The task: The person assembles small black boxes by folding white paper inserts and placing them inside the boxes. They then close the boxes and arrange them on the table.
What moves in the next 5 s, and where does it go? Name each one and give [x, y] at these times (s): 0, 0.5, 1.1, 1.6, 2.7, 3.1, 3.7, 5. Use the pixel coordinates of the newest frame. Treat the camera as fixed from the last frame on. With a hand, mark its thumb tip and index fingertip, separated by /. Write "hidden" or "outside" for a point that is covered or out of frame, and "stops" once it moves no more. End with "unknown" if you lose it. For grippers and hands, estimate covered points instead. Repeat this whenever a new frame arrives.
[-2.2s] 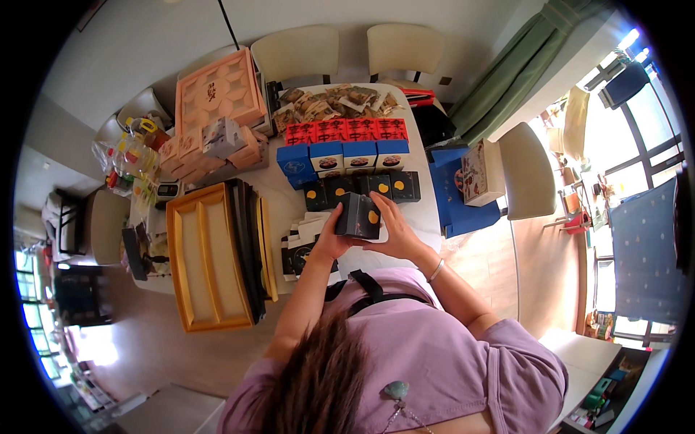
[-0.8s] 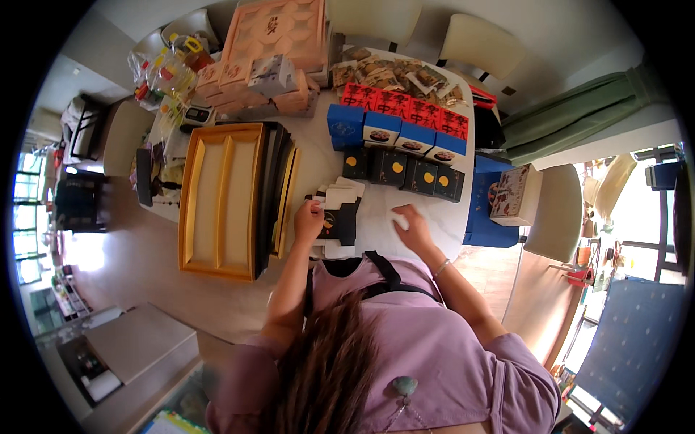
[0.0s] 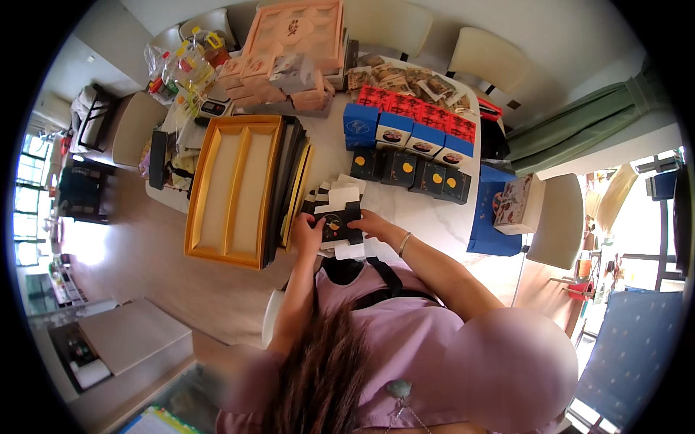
black folding box with white inner flaps: [339, 224] [377, 196] [396, 194] [406, 201] [418, 210] [417, 216] [420, 209] [426, 207]
left hand: [323, 220]/[312, 220] [347, 190]/[350, 184] [358, 178]/[406, 172] [394, 198]/[393, 188] [421, 222]/[406, 181] [410, 218]/[409, 202] [422, 231]/[404, 177] [423, 230]/[413, 169]
right hand: [346, 225]/[350, 217] [398, 200]/[397, 199] [407, 223]/[419, 194] [424, 205]/[420, 193] [432, 200]/[437, 205] [434, 199]/[431, 191] [438, 198]/[437, 189] [438, 203]/[440, 197]

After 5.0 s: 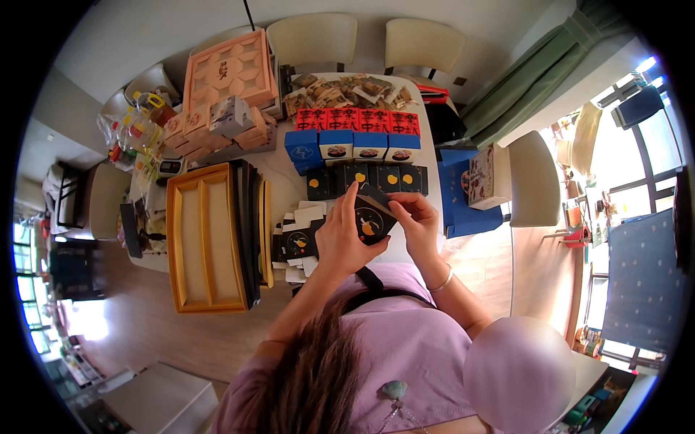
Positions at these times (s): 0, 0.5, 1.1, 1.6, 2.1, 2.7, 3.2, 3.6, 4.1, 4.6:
black folding box with white inner flaps: [370, 217] [370, 218] [370, 218] [367, 218] [362, 219] [378, 196] [364, 218] [359, 223] [371, 223] [369, 224]
left hand: [384, 236]/[355, 182] [382, 236]/[351, 182] [379, 236]/[357, 183] [379, 233]/[361, 181] [377, 230]/[363, 196] [371, 220]/[359, 197] [343, 219]/[356, 211] [328, 208]/[347, 208] [344, 211]/[359, 208] [353, 216]/[362, 212]
right hand: [393, 205]/[393, 200] [390, 207]/[390, 203] [388, 208]/[389, 206] [376, 216]/[376, 198] [375, 221]/[376, 204] [393, 208]/[395, 187] [372, 232]/[375, 207] [366, 235]/[368, 209] [389, 207]/[383, 204] [391, 197]/[384, 204]

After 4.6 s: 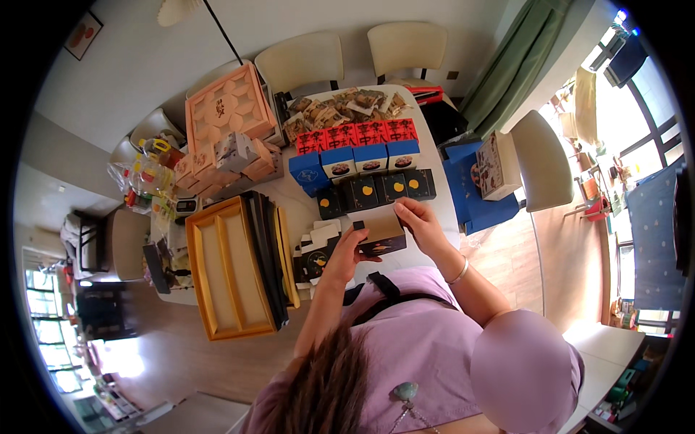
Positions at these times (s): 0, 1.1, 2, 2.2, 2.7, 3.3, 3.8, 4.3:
black folding box with white inner flaps: [379, 234] [377, 229] [376, 228] [373, 226] [372, 225] [372, 226] [376, 232] [356, 229]
left hand: [363, 229]/[372, 224] [393, 246]/[365, 212] [393, 243]/[357, 201] [387, 241]/[354, 201] [387, 240]/[355, 203] [383, 240]/[355, 203] [389, 242]/[367, 206] [343, 224]/[354, 211]
right hand: [395, 205]/[390, 213] [400, 214]/[389, 206] [393, 221]/[388, 206] [396, 217]/[388, 206] [395, 217]/[392, 212] [391, 221]/[393, 220] [379, 225]/[378, 210] [365, 253]/[364, 205]

